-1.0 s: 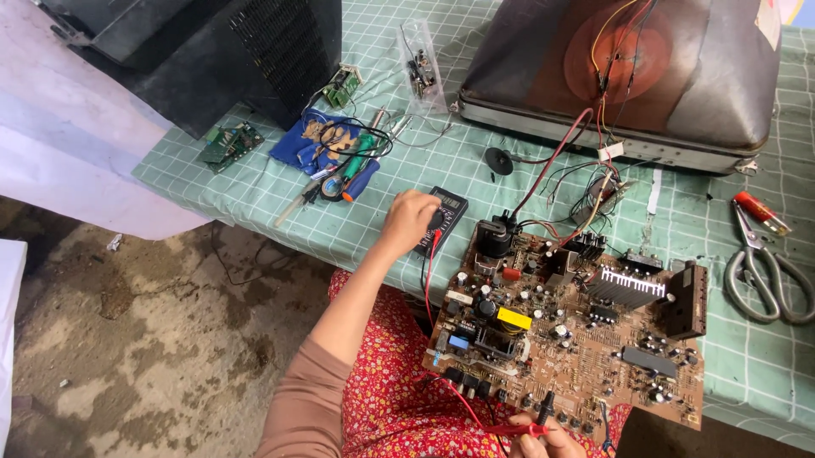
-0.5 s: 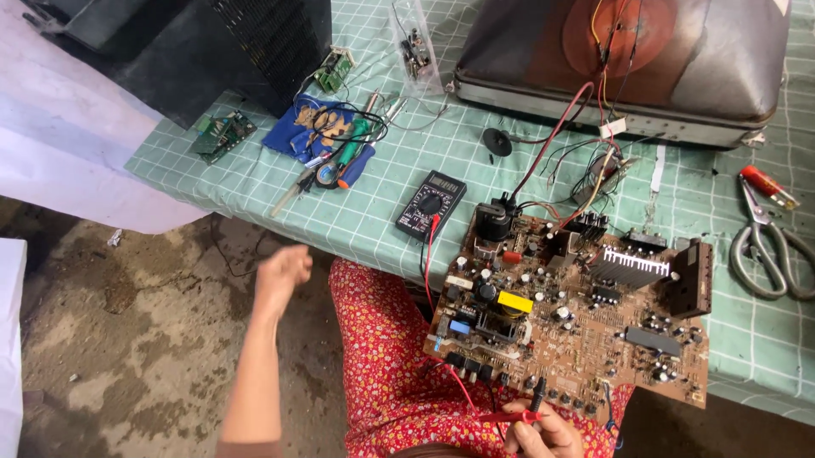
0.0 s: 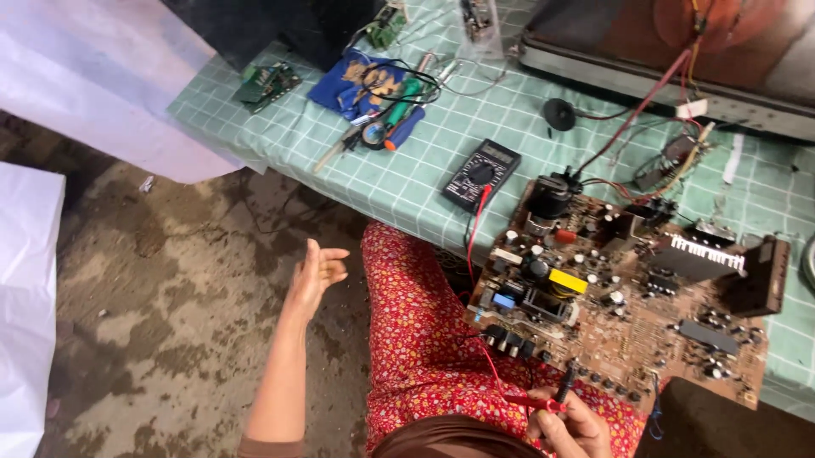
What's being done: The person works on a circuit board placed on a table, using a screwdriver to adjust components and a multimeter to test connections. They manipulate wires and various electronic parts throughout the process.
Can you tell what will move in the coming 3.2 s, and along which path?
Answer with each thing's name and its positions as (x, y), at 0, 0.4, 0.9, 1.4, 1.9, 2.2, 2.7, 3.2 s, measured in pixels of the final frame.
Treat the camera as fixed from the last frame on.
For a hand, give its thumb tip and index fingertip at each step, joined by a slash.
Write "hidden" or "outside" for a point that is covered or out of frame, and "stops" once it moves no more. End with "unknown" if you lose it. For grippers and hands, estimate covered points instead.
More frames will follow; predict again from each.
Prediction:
red multimeter probe: (534, 402) (535, 399) (559, 409) (544, 322) (539, 296) (498, 271) (518, 294) (570, 342)
black multimeter probe: (563, 388) (567, 385) (593, 403) (694, 396) (579, 396) (508, 400) (693, 436) (683, 382)
left hand: (311, 245)/(346, 255) (351, 294)/(328, 278) (556, 428)/(568, 407) (519, 345)/(533, 308) (513, 319)/(524, 288) (477, 294)/(478, 257) (484, 313)/(490, 291) (567, 357)/(582, 340)
right hand: (541, 411)/(531, 392) (543, 409)/(536, 388) (568, 413)/(564, 389) (654, 418)/(653, 390) (573, 447)/(557, 405) (537, 448)/(499, 413) outside (718, 418)/(691, 385)

